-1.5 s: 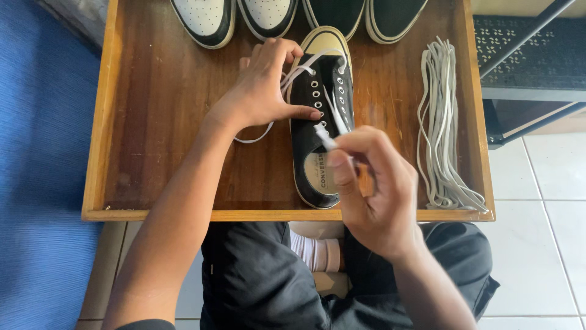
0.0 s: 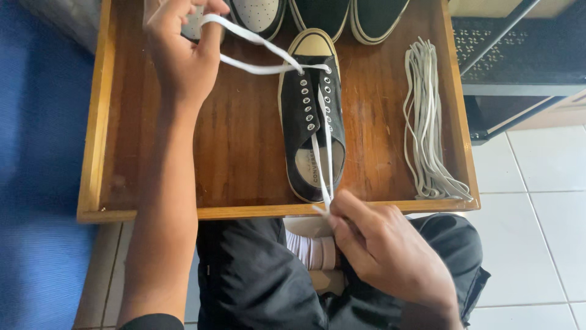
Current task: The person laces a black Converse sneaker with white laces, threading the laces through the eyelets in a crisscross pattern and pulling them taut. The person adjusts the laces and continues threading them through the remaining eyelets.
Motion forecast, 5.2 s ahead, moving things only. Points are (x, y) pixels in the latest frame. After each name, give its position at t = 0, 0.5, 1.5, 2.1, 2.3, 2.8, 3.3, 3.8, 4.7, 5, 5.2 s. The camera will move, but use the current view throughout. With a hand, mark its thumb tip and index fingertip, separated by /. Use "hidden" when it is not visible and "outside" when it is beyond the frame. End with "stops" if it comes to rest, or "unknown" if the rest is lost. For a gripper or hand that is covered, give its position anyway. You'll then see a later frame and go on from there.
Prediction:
white shoelace: (302, 70) (318, 105) (427, 105) (357, 70) (335, 65) (321, 68) (327, 79) (318, 90) (340, 60) (324, 43) (307, 53)
left hand: (211, 10)/(218, 10) (268, 32)/(279, 35) (335, 94)/(343, 78) (325, 54)/(329, 60) (327, 53)/(328, 59) (311, 67)/(328, 54) (311, 90)/(317, 54) (309, 94)/(318, 61) (319, 76)/(324, 70) (320, 75)/(316, 68) (322, 78)/(316, 73)
right hand: (339, 225)/(341, 220) (429, 225)/(411, 216) outside (469, 12)/outside (385, 21)/(382, 36) (338, 38)/(335, 48) (329, 56)/(333, 64) (321, 78)/(326, 83) (383, 27)/(381, 30) outside/(342, 7) (295, 17)/(298, 14)

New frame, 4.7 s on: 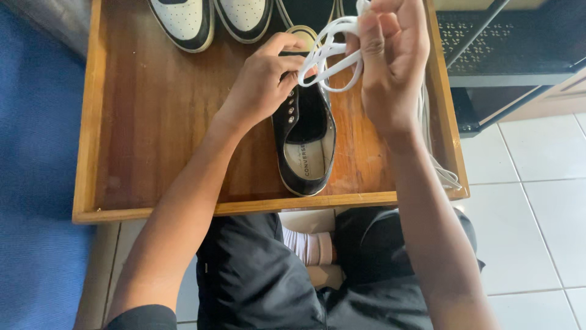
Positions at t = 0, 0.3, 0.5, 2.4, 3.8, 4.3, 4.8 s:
black Converse sneaker: (303, 112) (302, 108) (297, 105) (384, 192) stops
white shoelace: (330, 55) (314, 40) (298, 50) (345, 52) (391, 147) (375, 76) (303, 53)
left hand: (310, 72)/(315, 66) (311, 71)/(307, 64) (313, 74)/(307, 69) (335, 53)/(327, 72) (481, 30)/(452, 47) outside (411, 88)/(413, 80)
right hand: (370, 20)/(368, 24) outside/(331, 4) (285, 15)/(288, 12) unknown

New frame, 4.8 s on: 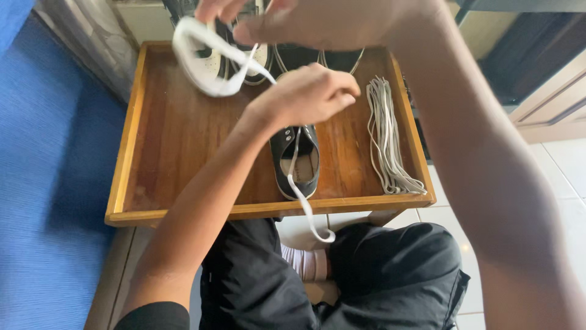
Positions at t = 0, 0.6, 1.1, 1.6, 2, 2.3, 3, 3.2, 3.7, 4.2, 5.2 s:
black Converse sneaker: (295, 139) (291, 123) (290, 119) (289, 122) (284, 118) (283, 118) (276, 110) stops
white shoelace: (261, 73) (288, 106) (290, 103) stops
left hand: (351, 100)/(356, 96) (295, 89)/(275, 102) (295, 102)/(278, 110) (289, 110)/(284, 112) (290, 110)/(283, 107) (286, 111)/(278, 105) (281, 90)/(281, 111) (288, 105)/(281, 107) (286, 103)/(286, 95) (287, 107)/(282, 103) (283, 99)/(279, 112)
right hand: (254, 43)/(242, 29) (284, 185)/(316, 186) (303, 134)/(308, 142) outside/(387, 25) (305, 96)/(317, 96) (308, 107)/(316, 108) (314, 111)/(311, 104) (313, 113)/(318, 116) (311, 93)/(316, 106) (308, 119)/(314, 127) (305, 104)/(311, 110)

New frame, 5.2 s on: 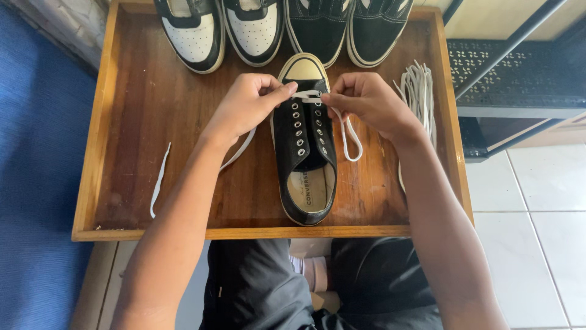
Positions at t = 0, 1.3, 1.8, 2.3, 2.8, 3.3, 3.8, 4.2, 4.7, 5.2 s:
white shoelace: (308, 96) (302, 97) (296, 97) (297, 98) (307, 97) (354, 92) (377, 54) (344, 42) (322, 98) (296, 95)
left hand: (295, 90)/(288, 104) (274, 106)/(267, 106) (260, 97)/(258, 103) (254, 100)/(253, 103) (250, 100)/(241, 100) (356, 99)/(346, 93) (373, 47)/(376, 30) (344, 61)/(343, 28) (327, 43)/(334, 43) (266, 15)/(280, 11)
right hand: (324, 99)/(330, 106) (328, 112)/(333, 127) (349, 116)/(351, 134) (371, 158)/(370, 161) (447, 104)/(441, 96) (427, 99)/(422, 87) (390, 75)/(382, 66) (377, 59)/(363, 71) (342, 70)/(331, 77) (330, 79)/(321, 84)

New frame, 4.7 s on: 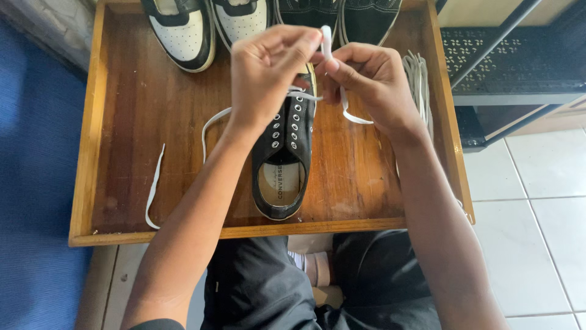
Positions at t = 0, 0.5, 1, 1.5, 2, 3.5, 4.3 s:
white shoelace: (311, 92) (284, 89) (290, 96) (281, 96) (286, 93) (292, 85) (283, 91)
left hand: (313, 36)/(320, 36) (250, 10)/(264, 5) (298, 39)/(311, 44) (218, 2)/(229, 2) (290, 71)/(272, 84) (294, 102)/(293, 93) (245, 84)/(243, 86)
right hand: (329, 63)/(319, 70) (317, 71)/(309, 78) (316, 60)/(310, 70) (328, 106)/(319, 115) (308, 92)/(309, 91) (308, 95)/(306, 91) (316, 75)/(319, 76)

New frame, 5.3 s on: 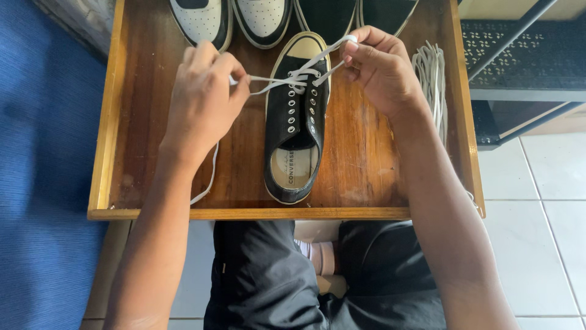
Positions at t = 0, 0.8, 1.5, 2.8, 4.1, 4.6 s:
left hand: (247, 78)/(239, 78) (281, 87)/(270, 83) (262, 59)/(263, 65) (256, 91)/(245, 95) (265, 51)/(260, 60) (275, 85)/(270, 85)
right hand: (353, 44)/(353, 45) (344, 52)/(346, 52) (328, 67)/(327, 64) (324, 70)/(324, 57) (315, 83)/(314, 78) (314, 80)/(322, 75)

